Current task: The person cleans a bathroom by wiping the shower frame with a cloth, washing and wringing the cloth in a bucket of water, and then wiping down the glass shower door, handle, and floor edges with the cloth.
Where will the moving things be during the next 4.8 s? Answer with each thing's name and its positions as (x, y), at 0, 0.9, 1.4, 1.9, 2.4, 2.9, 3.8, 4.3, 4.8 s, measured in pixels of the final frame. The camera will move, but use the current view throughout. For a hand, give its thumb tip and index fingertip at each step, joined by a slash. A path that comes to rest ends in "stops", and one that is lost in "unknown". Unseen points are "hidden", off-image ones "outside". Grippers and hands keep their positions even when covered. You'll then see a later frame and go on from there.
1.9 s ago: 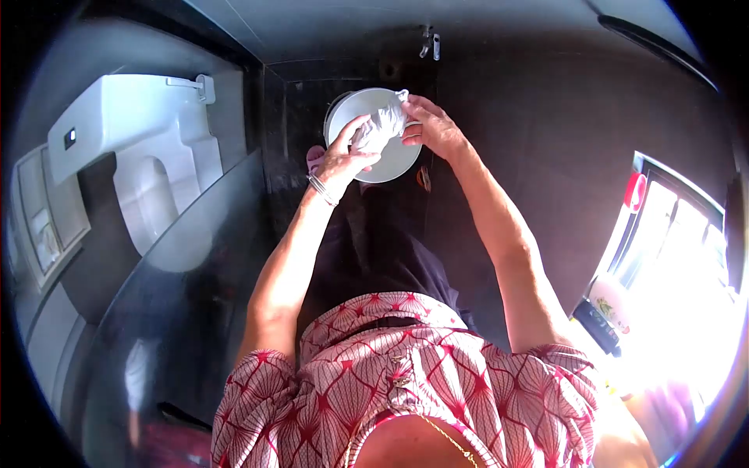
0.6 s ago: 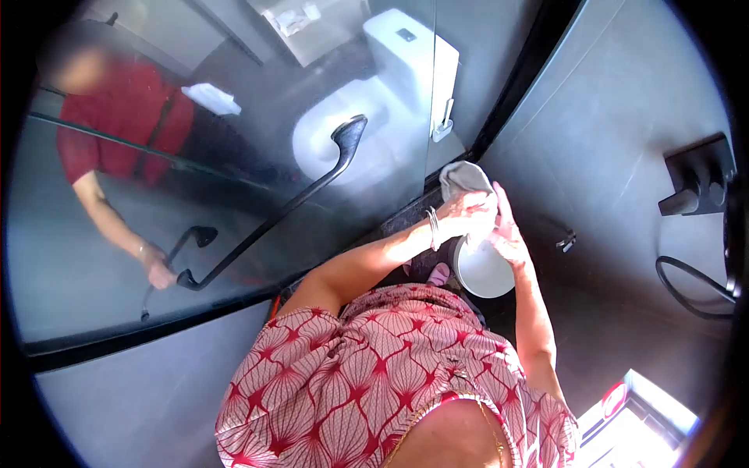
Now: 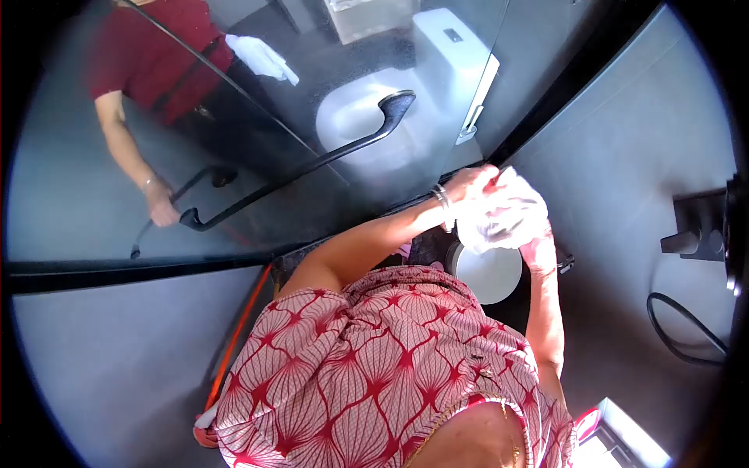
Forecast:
white cloth: (501, 215) (347, 139) (490, 94) (367, 96) (458, 27) hidden (441, 147) (400, 170) (389, 190)
left hand: (500, 197)/(495, 184) (346, 171)/(333, 163) (347, 166)/(339, 165) (357, 162)/(347, 163) (363, 163)/(352, 168) (354, 164)/(345, 167) (370, 166)/(355, 172) stops
right hand: (529, 219)/(525, 213) (309, 146)/(313, 125) (464, 116)/(459, 102) (355, 104)/(336, 70) (406, 56)/(397, 24) unknown

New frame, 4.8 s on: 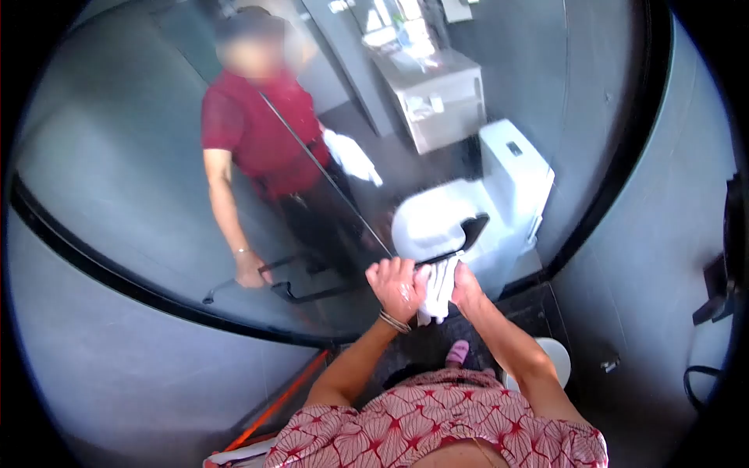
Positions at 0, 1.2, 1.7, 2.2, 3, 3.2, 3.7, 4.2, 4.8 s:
white cloth: (439, 287) (520, 232) (528, 241) (487, 280) (545, 253) (542, 269) (459, 335) (518, 274) (643, 138)
left hand: (426, 266)/(412, 268) (429, 265)/(416, 263) (437, 265)/(424, 263) (454, 280)/(451, 260) (130, 193)/(156, 210) (160, 177)/(182, 196) (219, 173)/(219, 195) (472, 106)/(440, 125) (595, 183)/(570, 167)
right hand: (447, 254)/(433, 252) (540, 197)/(527, 198) (529, 225)/(522, 221) (483, 267)/(479, 264) (531, 251)/(532, 247) (539, 264)/(534, 262) (478, 325)/(458, 326) (521, 262)/(519, 258) (657, 140)/(643, 136)

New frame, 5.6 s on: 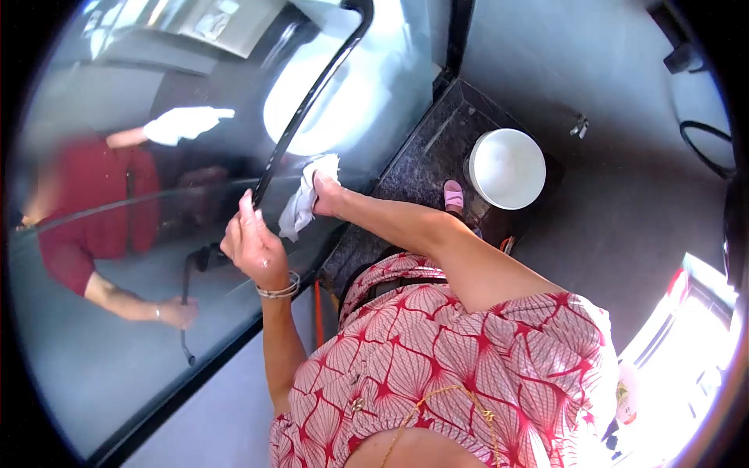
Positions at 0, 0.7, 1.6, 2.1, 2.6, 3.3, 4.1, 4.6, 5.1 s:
white cloth: (307, 194) (326, 16) (403, 7) (272, 187) outside hidden outside (160, 120) (161, 303)
sliding glass shower door with black handle: (287, 135) (297, 150) (323, 81) stops
left hand: (256, 211)/(249, 192) (228, 287)/(228, 278) (238, 253)/(236, 251) (241, 241)/(243, 240) (241, 242)/(245, 242) (249, 228)/(248, 229) (246, 226)/(249, 229) (244, 224)/(246, 227) (256, 238)/(255, 235)
right hand: (309, 169)/(294, 176) (343, 39)/(341, 18) outside (267, 192)/(261, 175) outside unknown

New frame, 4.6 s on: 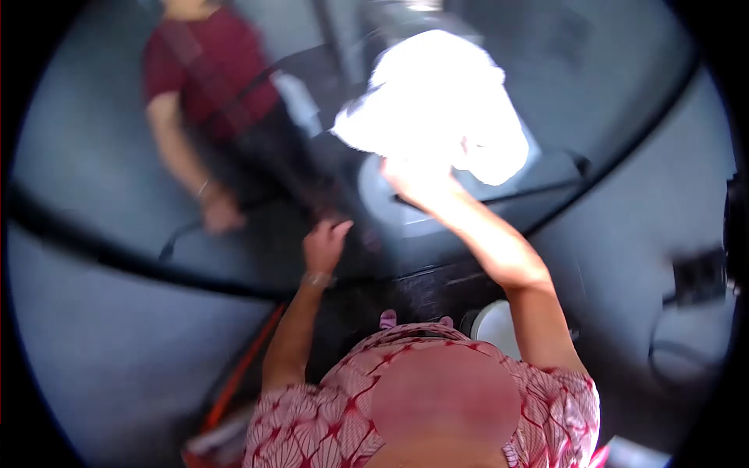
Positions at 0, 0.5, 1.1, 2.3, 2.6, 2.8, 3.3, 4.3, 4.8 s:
white cloth: (435, 105) (237, 189) (273, 237) (279, 235) (279, 235) (283, 234) (288, 236) (330, 259) (407, 263)
left hand: (347, 222)/(339, 225) (337, 240)/(335, 238) (520, 173)/(494, 125) (489, 166)/(473, 126) (425, 230)/(441, 204) (359, 269)/(373, 251) (321, 299)/(329, 290) (305, 284)/(311, 276) (298, 237)/(291, 217)
right hand: (396, 157)/(393, 148) (223, 209)/(209, 189) (370, 266)/(366, 263) (379, 267)/(375, 265) (376, 265)/(372, 261) (329, 259)/(326, 250) (271, 253)/(264, 241) (328, 271)/(321, 266) (410, 231)/(400, 235)

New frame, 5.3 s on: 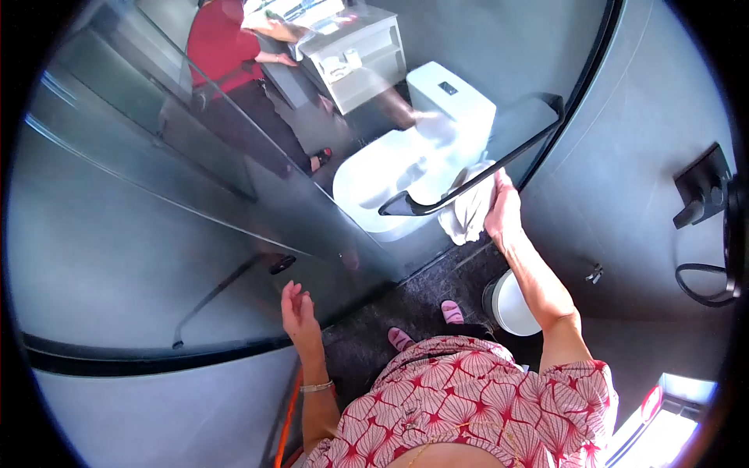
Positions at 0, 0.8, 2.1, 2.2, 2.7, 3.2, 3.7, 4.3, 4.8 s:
white cloth: (470, 207) (483, 206) (485, 206) (485, 205) (478, 241) (468, 244) (460, 285) (480, 283) (477, 283)
sliding glass shower door with black handle: (222, 287) (222, 287) (222, 287) (222, 287) (208, 292) (220, 291) (212, 293) (265, 253) (272, 242)
left hand: (307, 299)/(294, 284) (327, 265)/(320, 255) (186, 327)/(192, 317) (187, 327)/(193, 319) (187, 322)/(195, 326) (198, 313)/(204, 324) (204, 326)/(200, 328) (142, 341)/(138, 354) (129, 341)/(142, 330)
right hand: (501, 169)/(483, 168) (494, 159)/(488, 162) (496, 161)/(500, 164) (496, 161)/(495, 165) (467, 202)/(467, 214) (460, 214)/(469, 195) (444, 260)/(445, 254) (476, 260)/(479, 258) (472, 262)/(477, 260)

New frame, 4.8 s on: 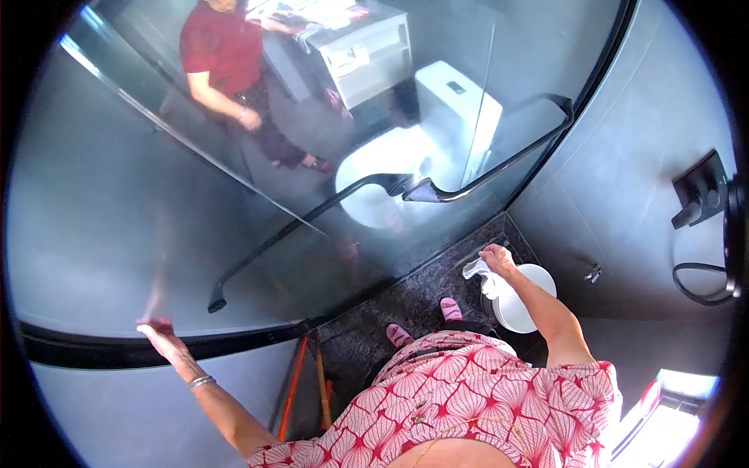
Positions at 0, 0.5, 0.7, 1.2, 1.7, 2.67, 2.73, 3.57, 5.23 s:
white cloth: (485, 274) (443, 290) (437, 298) (439, 294) (445, 296) (428, 301) (424, 304) (224, 240) (346, 252)
sliding glass shower door with black handle: (298, 222) (323, 207) (337, 200) (358, 183) (380, 180) (397, 169) (398, 171) (275, 266) (275, 266)
left hand: (137, 326)/(150, 315) (143, 320)/(158, 310) (149, 316)/(163, 305) (174, 292)/(190, 289) (193, 277)/(209, 264) (221, 253)/(242, 244) (223, 254)/(243, 244) (237, 264)/(273, 249) (260, 253)/(280, 233)
right hand: (480, 253)/(484, 251) (429, 272)/(433, 269) (422, 280)/(424, 277) (425, 279)/(428, 277) (430, 281)/(433, 277) (413, 295)/(411, 282) (410, 303)/(403, 289) (169, 234)/(140, 238) (327, 266)/(320, 261)

